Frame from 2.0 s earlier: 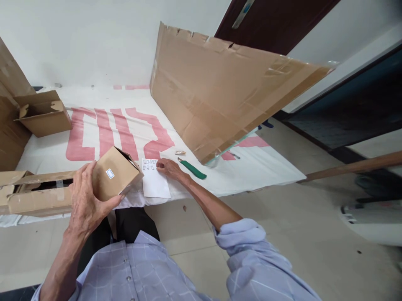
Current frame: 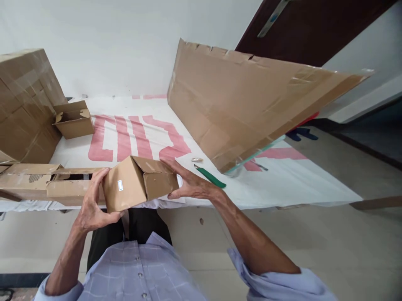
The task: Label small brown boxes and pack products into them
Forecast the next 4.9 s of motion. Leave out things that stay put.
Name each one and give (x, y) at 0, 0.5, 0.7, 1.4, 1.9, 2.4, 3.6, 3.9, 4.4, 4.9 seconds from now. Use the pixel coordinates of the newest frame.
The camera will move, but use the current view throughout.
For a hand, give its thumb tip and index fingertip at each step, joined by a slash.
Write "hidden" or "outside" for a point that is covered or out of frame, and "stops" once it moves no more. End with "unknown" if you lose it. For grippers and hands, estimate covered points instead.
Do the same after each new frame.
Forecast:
small brown box with white label: (139, 181) (153, 192) (138, 190) (140, 191) (155, 196) (148, 194) (137, 189) (139, 196) (140, 189) (136, 178)
green utility knife: (210, 176) (210, 176) (210, 176) (208, 176) (208, 172) (143, 181) (206, 187) stops
red snack packet: hidden hidden hidden hidden hidden hidden (140, 183) (140, 183) (128, 196) (129, 184)
left hand: (121, 207)/(111, 170) (127, 212)/(125, 175) (115, 205)/(111, 179) (123, 204)/(112, 190) (126, 207)/(120, 190) (125, 204)/(120, 189) (118, 179)/(113, 172) (127, 198)/(115, 169) (101, 188)/(99, 169) (95, 182)/(95, 167)
right hand: (166, 195)/(158, 160) (172, 209)/(169, 177) (154, 207)/(156, 177) (197, 180)/(202, 175) (206, 172)/(199, 171) (146, 181)/(146, 183) (156, 196)/(154, 190) (153, 214)/(158, 215) (140, 194)/(139, 197) (135, 170)/(134, 176)

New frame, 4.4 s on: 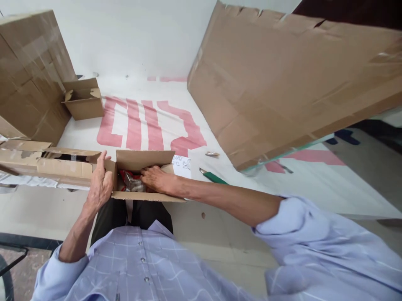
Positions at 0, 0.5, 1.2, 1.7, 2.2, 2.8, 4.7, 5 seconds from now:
small brown box with white label: (146, 176) (143, 165) (142, 165) (203, 160) (203, 160) (203, 160) hidden (89, 111)
red snack packet: (134, 181) (137, 170) (136, 149) (107, 127) (101, 125) (114, 134) (63, 123) (60, 104)
left hand: (108, 171)/(107, 152) (102, 165)/(103, 150) (102, 165)/(107, 156) (101, 134)/(106, 112) (100, 131)/(93, 125) (107, 136)/(101, 137) (58, 127)/(53, 122) (55, 110)/(49, 105)
right hand: (146, 181)/(145, 184) (145, 156)/(143, 162) (151, 145)/(149, 149) (127, 113)/(123, 119) (118, 116)/(119, 118) (118, 131)/(124, 133) unknown

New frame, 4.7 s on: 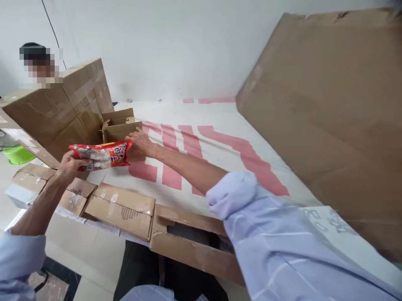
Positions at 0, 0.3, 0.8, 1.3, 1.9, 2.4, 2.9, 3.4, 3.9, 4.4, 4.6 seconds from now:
small brown box with white label: hidden (127, 145) (135, 170) (115, 144) (124, 125) (139, 112) stops
small brown box with taped flaps: (196, 244) (196, 244) (196, 244) (196, 244) (196, 244) (196, 244) (191, 224) (195, 227) (181, 217) (183, 219) (184, 219)
white label sheet: (345, 238) (345, 238) (345, 238) (345, 238) (339, 234) (334, 230) (320, 223) (316, 214) (300, 176) (289, 194) (289, 194)
red snack packet: (100, 156) (100, 136) (120, 138) hidden hidden hidden hidden hidden hidden hidden hidden
left hand: (96, 162)/(91, 154) (95, 144)/(90, 137) (115, 139)/(110, 135) (97, 129)/(95, 127) (136, 139)/(130, 138) unknown

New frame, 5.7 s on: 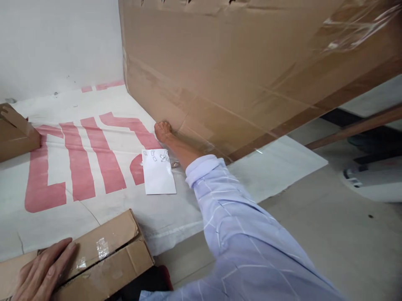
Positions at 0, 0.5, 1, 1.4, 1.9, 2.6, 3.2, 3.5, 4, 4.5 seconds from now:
white label sheet: (158, 171) (158, 171) (158, 171) (166, 181) (167, 187) stops
right hand: (146, 134)/(150, 129) (165, 134)/(162, 139) (170, 200)/(162, 199) (185, 212)/(176, 211) (187, 187)/(183, 192) (172, 165)/(171, 171) (166, 170)/(166, 175) (166, 171)/(166, 175) (174, 167)/(167, 168) (177, 181)/(169, 182)

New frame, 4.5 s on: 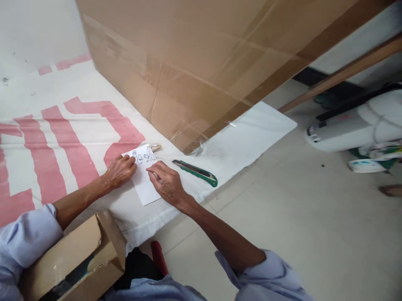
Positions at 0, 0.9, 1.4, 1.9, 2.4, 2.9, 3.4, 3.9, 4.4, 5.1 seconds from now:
small brown box with taped flaps: (74, 259) (74, 259) (74, 259) (75, 265) (75, 270) (69, 261) (64, 268) (63, 272) (64, 277) outside
left hand: (131, 166)/(130, 173) (101, 168)/(111, 161) outside outside outside outside/(19, 295) outside outside outside outside
right hand: (151, 171)/(144, 173) (156, 188)/(150, 189) (124, 249)/(116, 239) (80, 294)/(82, 281) outside (148, 207)/(145, 205) (155, 146)/(154, 144) (155, 152)/(152, 148) (152, 170)/(149, 163) outside

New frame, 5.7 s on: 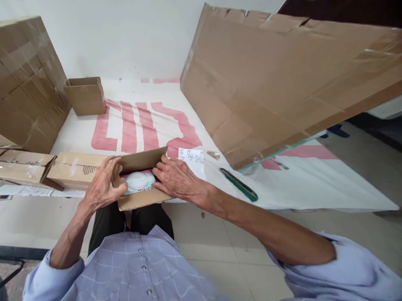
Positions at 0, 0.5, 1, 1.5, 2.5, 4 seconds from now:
pastel wet wipes pack: (139, 181) (131, 184) (134, 171) (134, 149) (106, 126) (100, 105)
left hand: (121, 184)/(122, 161) (111, 188)/(119, 163) (112, 178)/(119, 153) (120, 164)/(114, 119) (82, 114)/(95, 130) (104, 111)/(102, 105)
right hand: (152, 183)/(156, 179) (140, 190)/(136, 178) (147, 178)/(142, 163) (140, 133)/(135, 133) (111, 129)/(116, 125) (218, 177)/(221, 171)

